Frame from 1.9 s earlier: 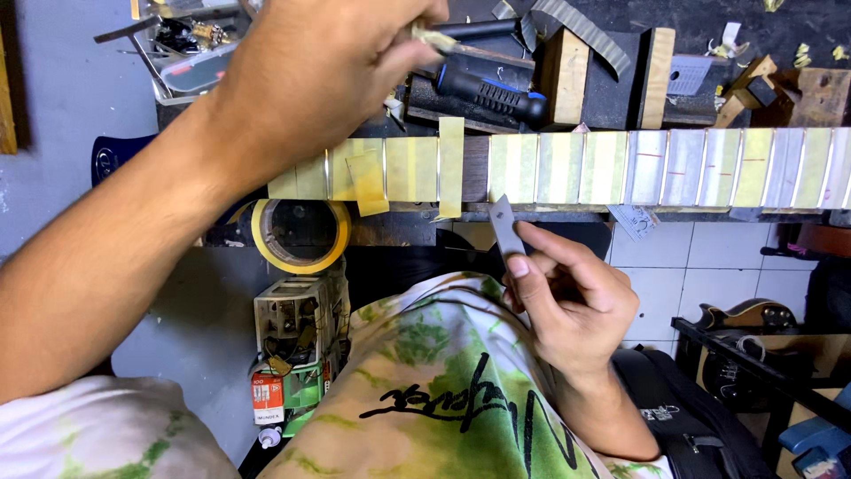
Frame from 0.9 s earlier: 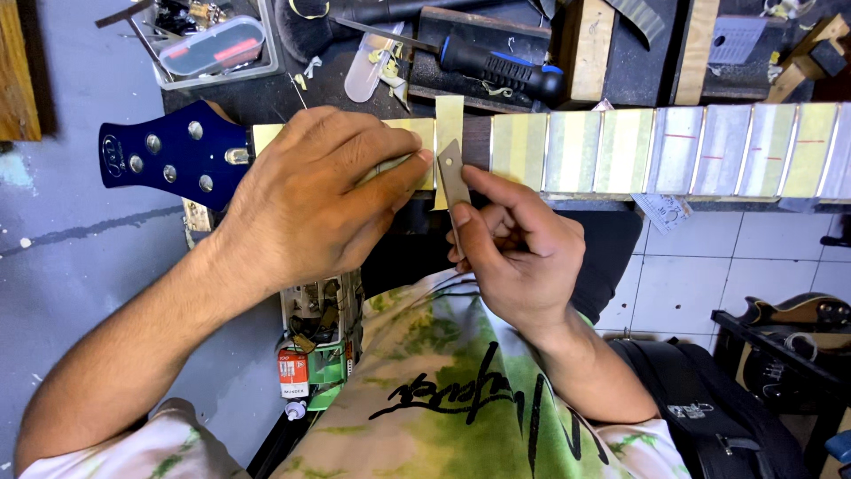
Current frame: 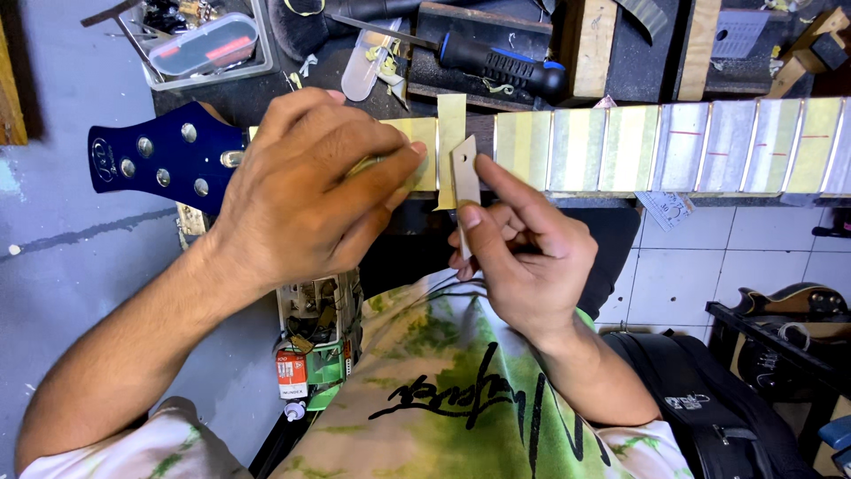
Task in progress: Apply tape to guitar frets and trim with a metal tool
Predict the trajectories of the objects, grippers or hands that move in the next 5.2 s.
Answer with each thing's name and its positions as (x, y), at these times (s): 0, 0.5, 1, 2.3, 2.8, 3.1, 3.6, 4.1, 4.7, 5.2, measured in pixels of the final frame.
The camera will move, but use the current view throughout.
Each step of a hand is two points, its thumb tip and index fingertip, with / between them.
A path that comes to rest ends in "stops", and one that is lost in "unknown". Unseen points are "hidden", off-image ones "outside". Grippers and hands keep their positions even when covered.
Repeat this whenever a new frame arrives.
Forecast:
metal cutter blade: (467, 181) (450, 190) (465, 178) (483, 146) (547, 243) (535, 227) (542, 213) (540, 204) stops
wide masking tape strip: hidden hidden hidden hidden hidden hidden hidden (359, 175) (355, 190) (383, 220)
left hand: (403, 177)/(415, 159) (420, 187)/(433, 166) (419, 166)/(393, 160) (437, 145)/(422, 33) (441, 194)/(444, 123) (443, 171)/(443, 132) (414, 161)/(419, 75) (359, 158)/(337, 133) (348, 160)/(319, 164) (373, 197)/(374, 155)
right hand: (466, 212)/(484, 161) (445, 225)/(469, 172) (461, 210)/(487, 159) (484, 199)/(502, 152) (546, 278)/(569, 249) (533, 242)/(557, 205) (537, 235)/(580, 185) (568, 224)/(594, 198) (364, 222)/(365, 226) (407, 260)/(407, 237)

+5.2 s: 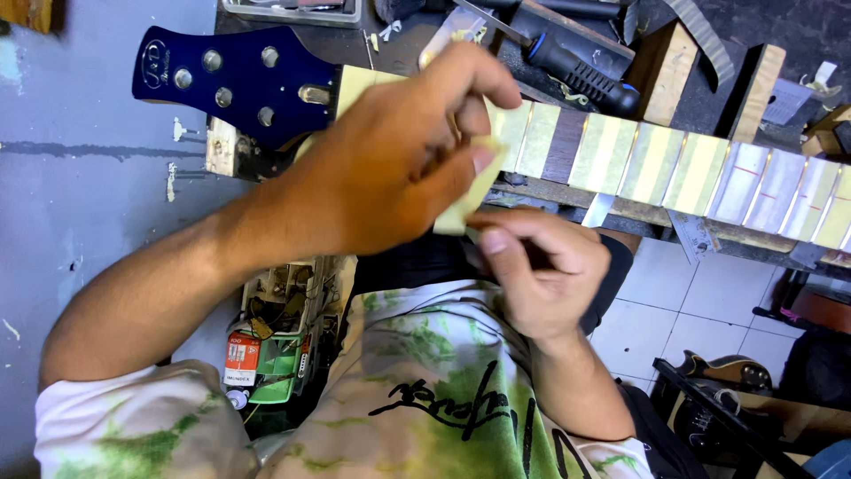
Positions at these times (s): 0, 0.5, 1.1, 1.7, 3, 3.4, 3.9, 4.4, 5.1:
wide masking tape strip: (472, 186) (514, 229) (546, 171) (566, 152) stops
left hand: (486, 155)/(507, 111) (491, 235)/(541, 190) (566, 141)/(563, 122) (590, 96)/(593, 80) (584, 99)/(589, 75) (585, 99)/(590, 78) (569, 128)/(534, 138) (556, 175)/(557, 161) (549, 170)/(546, 158)
right hand: (486, 231)/(484, 211) (518, 236)/(540, 215) (536, 209)/(576, 187) (550, 198)/(579, 207) (545, 202)/(580, 213) (540, 202)/(574, 212) (540, 252)/(559, 258) (573, 258)/(590, 267) (596, 249)/(606, 252)

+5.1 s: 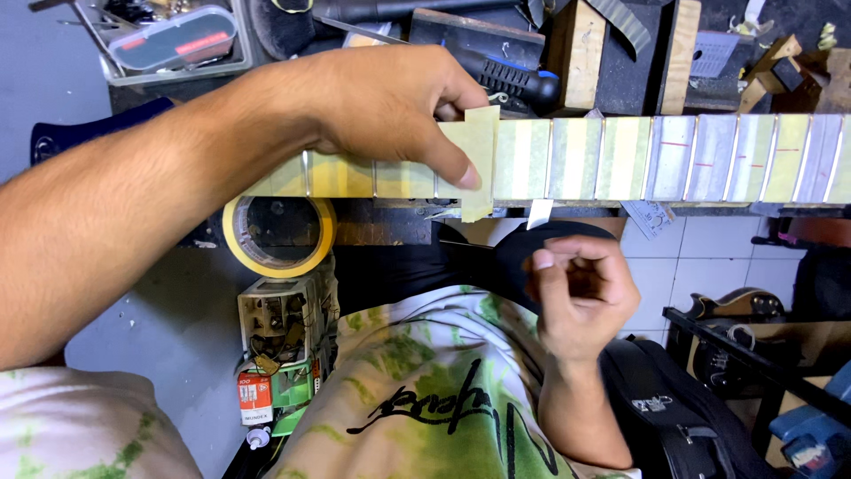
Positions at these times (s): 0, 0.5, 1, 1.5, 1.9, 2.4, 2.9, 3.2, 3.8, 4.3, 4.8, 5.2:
metal cutter blade: (539, 214) (539, 214) (539, 214) (539, 214) (535, 211) (517, 306) (481, 277) (520, 221) (484, 155) (479, 140) (477, 159) (483, 193)
left hand: (472, 187)/(468, 173) (473, 194)/(453, 173) (479, 161)/(498, 170) (472, 101)/(470, 133) (483, 106)/(469, 91) (505, 310)/(491, 281) (477, 299)/(467, 290) (438, 278)/(415, 225) (434, 197)/(420, 129) (435, 185)/(421, 126) (435, 194)/(421, 128) (435, 199)/(422, 133)
right hand: (546, 249)/(556, 250) (556, 236)/(566, 240) (574, 227)/(580, 233) (568, 222)/(574, 228) (535, 212)/(562, 216) (543, 342)/(529, 316) (473, 324)/(494, 288) (516, 276)/(550, 226) (497, 221)/(511, 171) (499, 211)/(491, 163) (498, 227)/(485, 196) (493, 261)/(489, 232)

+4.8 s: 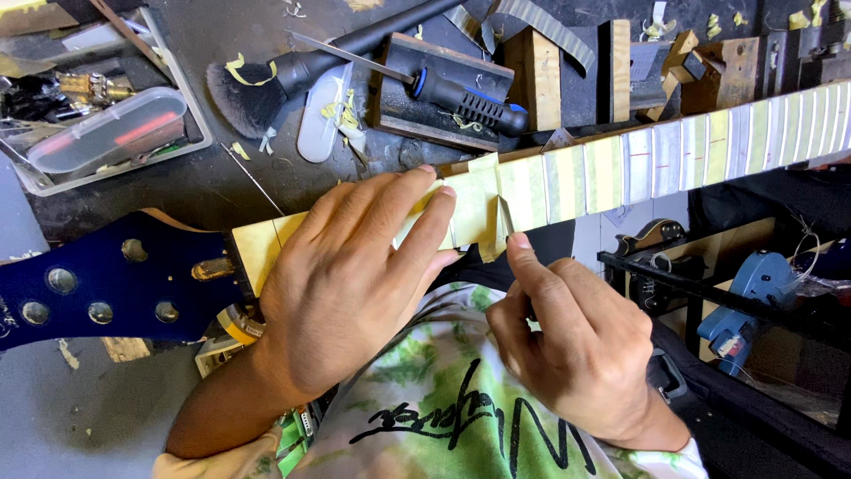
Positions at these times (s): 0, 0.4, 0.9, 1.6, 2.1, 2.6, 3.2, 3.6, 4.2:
metal cutter blade: (507, 220) (511, 246) (562, 268) (512, 206) (506, 195) (509, 221) (523, 266) (545, 269) (554, 273)
left hand: (455, 247)/(442, 197) (454, 251)/(444, 201) (457, 223)/(497, 209) (470, 231)/(489, 217) (464, 233)/(482, 219) (479, 232)/(483, 211) (475, 240)/(483, 220) (486, 230)/(460, 206) (495, 230)/(486, 217)
right hand: (527, 270)/(510, 246) (525, 299)/(519, 276) (584, 316)/(578, 285) (533, 258)/(526, 225) (523, 244)/(514, 211) (525, 272)/(515, 245) (533, 307)/(524, 280) (569, 303)/(551, 278) (578, 304)/(565, 284)

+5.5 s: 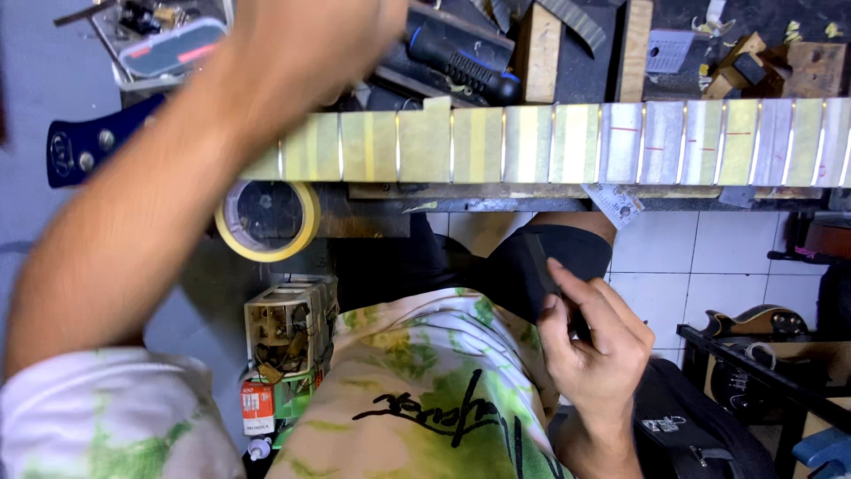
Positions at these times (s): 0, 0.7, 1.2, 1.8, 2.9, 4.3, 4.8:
metal cutter blade: (539, 259) (526, 203) stops
crumpled tape scrap: hidden (444, 81) (395, 50) (410, 68) hidden hidden hidden
left hand: outside/(357, 37) (435, 66)/(445, 63) (391, 35)/(405, 26) (412, 59)/(404, 62) (538, 97)/(480, 117) (560, 105)/(503, 108) (552, 103)/(490, 96)
right hand: (556, 293)/(550, 265) (537, 229)/(563, 192) (511, 242)/(529, 182) (531, 232)/(535, 193) (535, 284)/(527, 270) (516, 254)/(507, 245) (511, 253)/(503, 244)

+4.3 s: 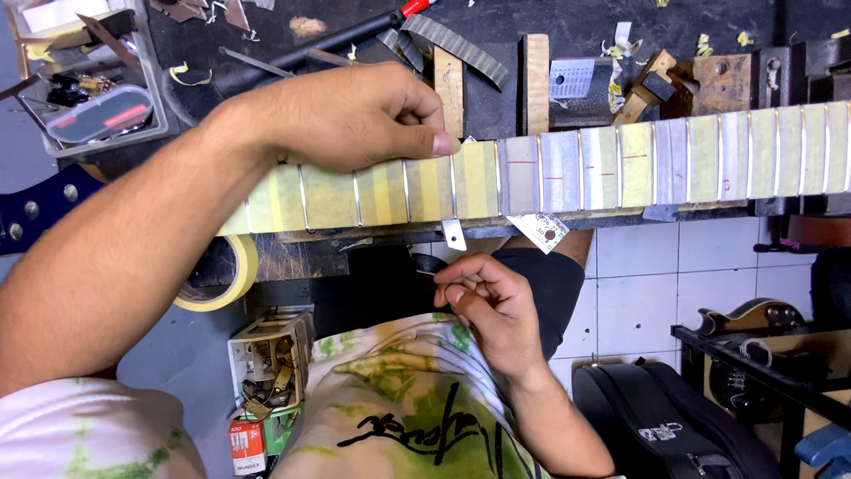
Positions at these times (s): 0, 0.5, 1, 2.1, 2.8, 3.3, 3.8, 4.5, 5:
narrow masking tape strip: (443, 188) (443, 188) (443, 188) (443, 188) (443, 188) (439, 180) (436, 183) (432, 252) (430, 294)
left hand: (460, 147)/(401, 156) (454, 145)/(389, 145) (451, 144)/(393, 153) (446, 72)/(425, 140) (431, 141)/(418, 159) (429, 130)/(427, 153) (448, 154)/(419, 162) (418, 176)/(397, 215) (420, 342)/(408, 366)
right hand: (448, 288)/(439, 280) (444, 288)/(435, 279) (438, 286)/(429, 278) (448, 296)/(439, 289) (440, 301)/(429, 296) (441, 301)/(432, 296) (439, 301)/(430, 296) (462, 313)/(453, 305) (473, 299)/(471, 285)

